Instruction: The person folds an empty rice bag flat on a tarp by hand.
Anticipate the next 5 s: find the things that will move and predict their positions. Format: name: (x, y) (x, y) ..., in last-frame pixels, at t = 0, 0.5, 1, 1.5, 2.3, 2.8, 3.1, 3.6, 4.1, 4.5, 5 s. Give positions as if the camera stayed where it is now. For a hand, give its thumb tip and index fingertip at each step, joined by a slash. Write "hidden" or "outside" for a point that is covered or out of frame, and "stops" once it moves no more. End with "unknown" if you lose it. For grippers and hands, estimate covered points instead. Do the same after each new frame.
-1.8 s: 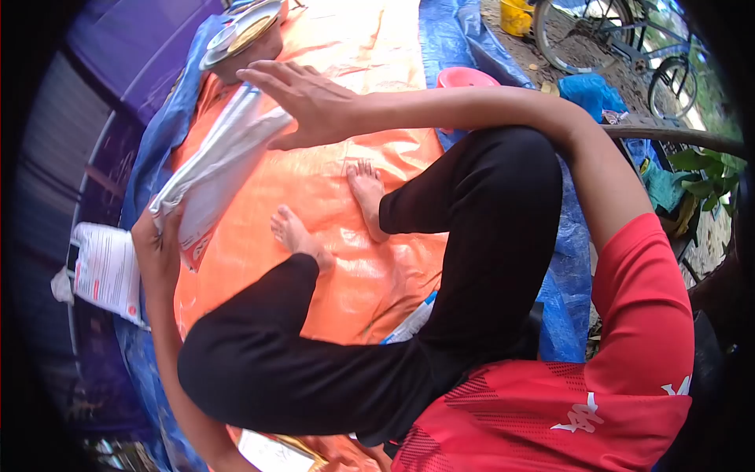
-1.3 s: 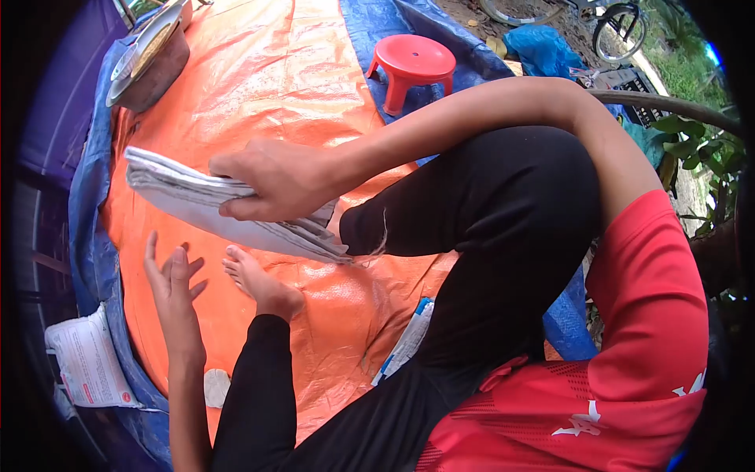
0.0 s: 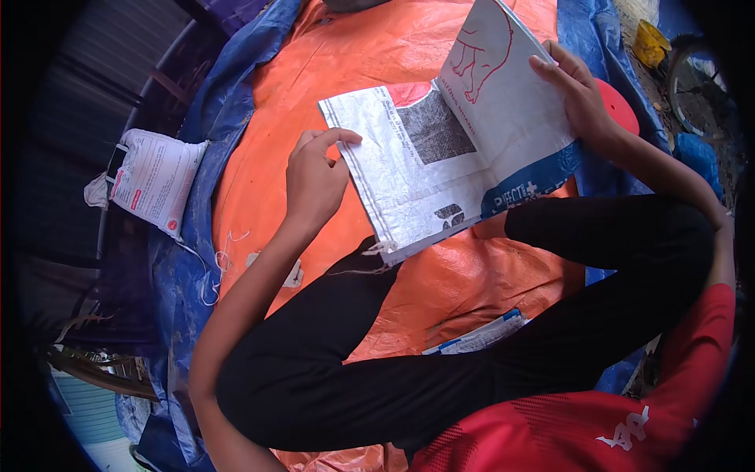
white printed woven sack: (454, 147) (403, 133) (411, 106) (412, 82) (396, 73) (384, 83) (382, 83) (378, 84) (378, 81) stops
left hand: (346, 161)/(354, 145) (317, 99)/(314, 100) (311, 22)/(306, 26) outside unknown
right hand: (535, 59)/(527, 66) (533, 61)/(540, 29) (498, 112)/(506, 35) (534, 78)/(572, 34) (520, 206)/(498, 184) (513, 190)/(508, 188) (511, 190)/(509, 190) (510, 186)/(509, 189) (510, 184)/(511, 188) (511, 184)/(513, 188) (510, 173)/(513, 181)

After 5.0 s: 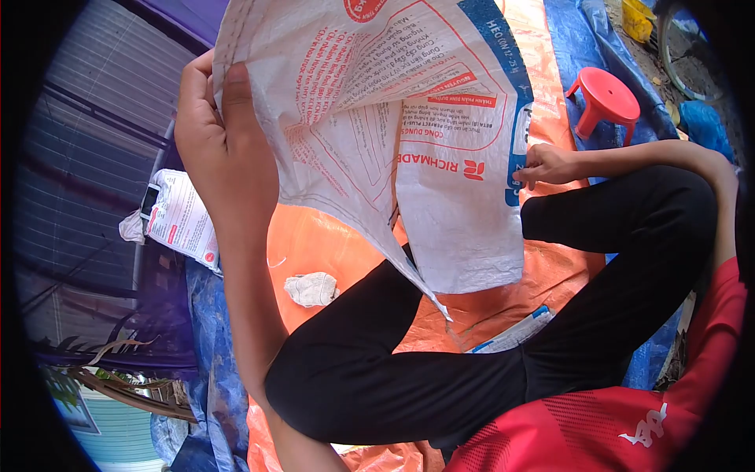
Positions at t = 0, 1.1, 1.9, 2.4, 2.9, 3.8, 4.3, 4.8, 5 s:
white printed woven sack: (383, 109) (351, 70) (410, 86) (421, 110) (429, 129) (420, 137) stops
left hand: (240, 60)/(243, 55) (65, 163)/(65, 155) (200, 164)/(195, 174) unknown
right hand: (515, 177)/(521, 184) outside outside unknown

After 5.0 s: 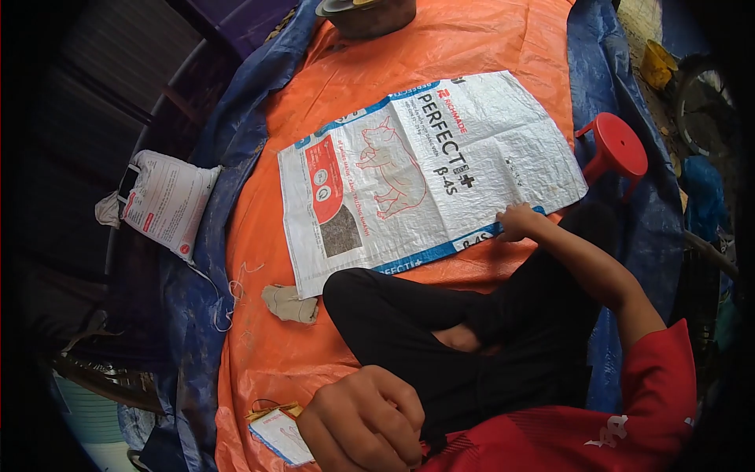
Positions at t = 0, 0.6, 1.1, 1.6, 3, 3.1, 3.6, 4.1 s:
beige cloth rag: (290, 303) (290, 303) (290, 303) (280, 304) (271, 301) (275, 273) (428, 201) (350, 220)
left hand: outside outside (357, 286)/(346, 270) (308, 289)/(291, 289) (272, 295)/(262, 288) (275, 273)/(262, 260) (446, 217)/(428, 196) (369, 227)/(345, 215)
right hand: (498, 244)/(503, 221) (497, 241)/(501, 219) (485, 238)/(487, 228) (489, 230)/(493, 226) (480, 235)/(482, 230) (478, 239)/(482, 231) (477, 217)/(481, 197) (471, 210)/(474, 181)

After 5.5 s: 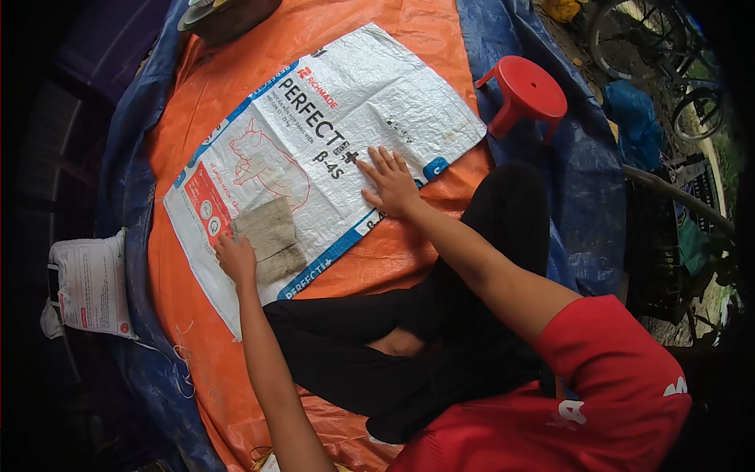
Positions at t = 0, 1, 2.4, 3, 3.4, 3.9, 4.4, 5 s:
beige cloth rag: (268, 240) (342, 224) (213, 298) (300, 191) (209, 273) (214, 288) (217, 293) (218, 293)
left hand: (249, 235)/(228, 232) (363, 204)/(331, 193) (212, 272)/(197, 290) (320, 181)/(297, 166) (215, 259)/(198, 256) (225, 274)/(205, 266) stops

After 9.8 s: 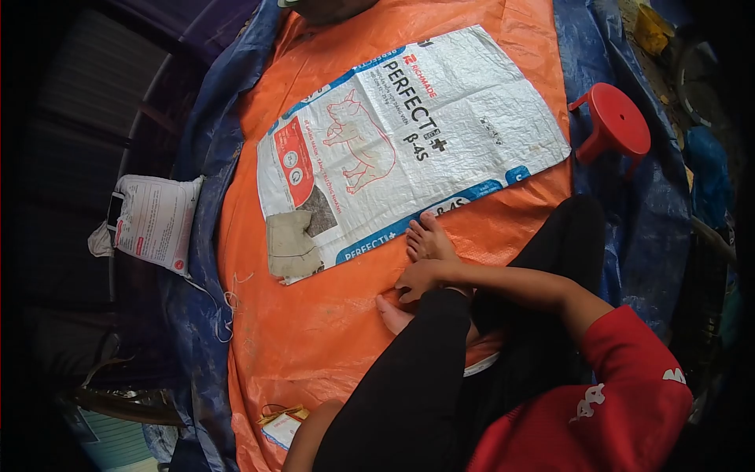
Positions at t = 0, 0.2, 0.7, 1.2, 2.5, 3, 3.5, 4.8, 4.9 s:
left hand: (410, 279)/(414, 290) (412, 282)/(414, 287) (415, 281)/(416, 287) (414, 280)/(415, 287) (409, 277)/(408, 284) (406, 275)/(406, 282) (409, 273)/(409, 279) stops

